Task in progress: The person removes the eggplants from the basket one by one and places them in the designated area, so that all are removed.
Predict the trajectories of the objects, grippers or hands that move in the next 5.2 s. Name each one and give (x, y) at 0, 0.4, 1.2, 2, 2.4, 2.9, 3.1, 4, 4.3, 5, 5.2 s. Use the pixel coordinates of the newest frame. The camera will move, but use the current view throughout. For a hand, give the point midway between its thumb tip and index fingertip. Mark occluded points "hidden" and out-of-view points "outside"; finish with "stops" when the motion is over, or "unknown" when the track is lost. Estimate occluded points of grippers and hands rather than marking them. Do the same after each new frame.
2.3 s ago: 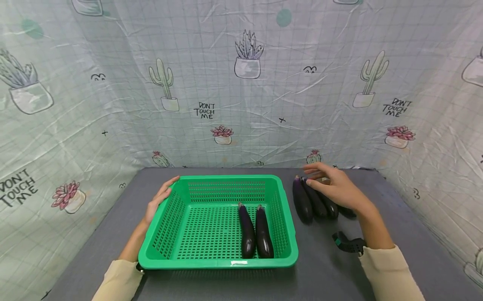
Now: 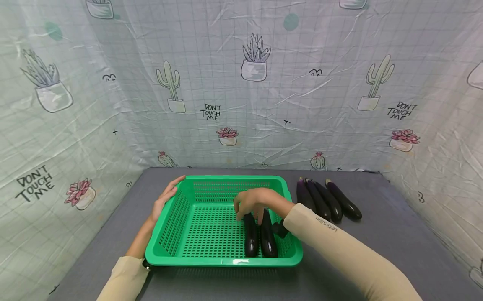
dark purple eggplant: (251, 232) (250, 233) (247, 232) (247, 223) (252, 216) (261, 207) (267, 204) (287, 198) (296, 197) (318, 192) (323, 191)
right hand: (234, 218) (238, 232) (233, 226) (233, 217) (239, 207) (251, 196) (255, 193) (277, 184) (288, 184) (308, 183) (313, 182)

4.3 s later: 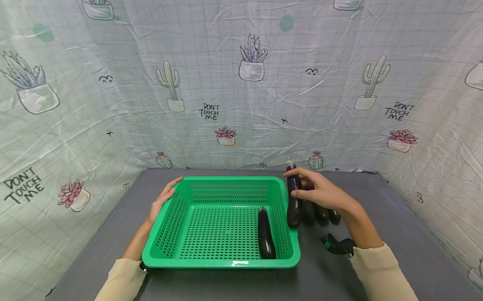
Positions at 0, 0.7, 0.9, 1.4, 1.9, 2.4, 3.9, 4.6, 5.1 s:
dark purple eggplant: (294, 197) (317, 193) (321, 192) (332, 190) (344, 192) (350, 193) (356, 200) stops
right hand: (286, 185) (307, 184) (311, 182) (325, 182) (334, 184) (341, 186) (349, 194) stops

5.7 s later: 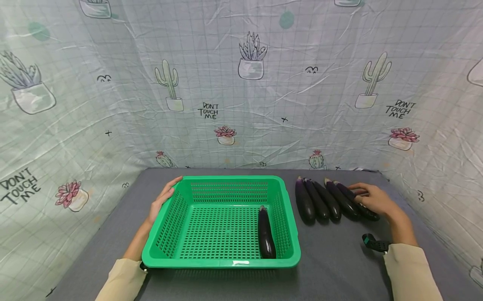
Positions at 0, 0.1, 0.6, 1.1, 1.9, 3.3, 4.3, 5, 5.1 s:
right hand: (351, 194) (352, 194) (347, 185) (341, 178) (318, 176) (252, 184) (250, 219) (248, 232) (248, 232)

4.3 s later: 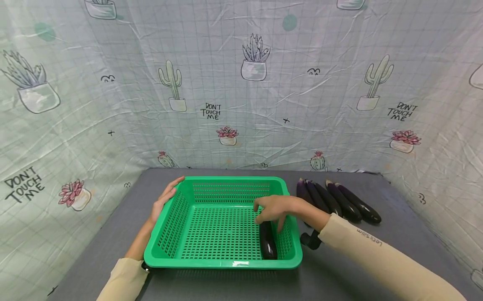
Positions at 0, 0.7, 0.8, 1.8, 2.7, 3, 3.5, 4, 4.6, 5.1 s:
dark purple eggplant: (266, 234) (265, 237) (265, 237) (258, 224) (258, 215) (262, 210) (272, 199) (299, 186) (321, 180) (340, 172)
right hand: (252, 219) (249, 233) (249, 233) (246, 217) (248, 206) (253, 202) (268, 190) (296, 179) (321, 172) (338, 171)

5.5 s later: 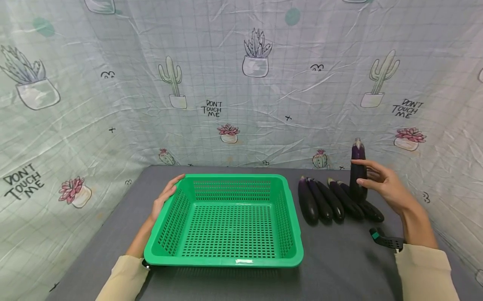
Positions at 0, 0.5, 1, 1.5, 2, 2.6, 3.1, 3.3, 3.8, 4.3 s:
dark purple eggplant: (358, 172) (379, 177) (380, 190) (378, 194) (373, 197) stops
right hand: (354, 169) (371, 175) (372, 187) (370, 190) (367, 192) (365, 194) (366, 193) (367, 193) (371, 182) (361, 172)

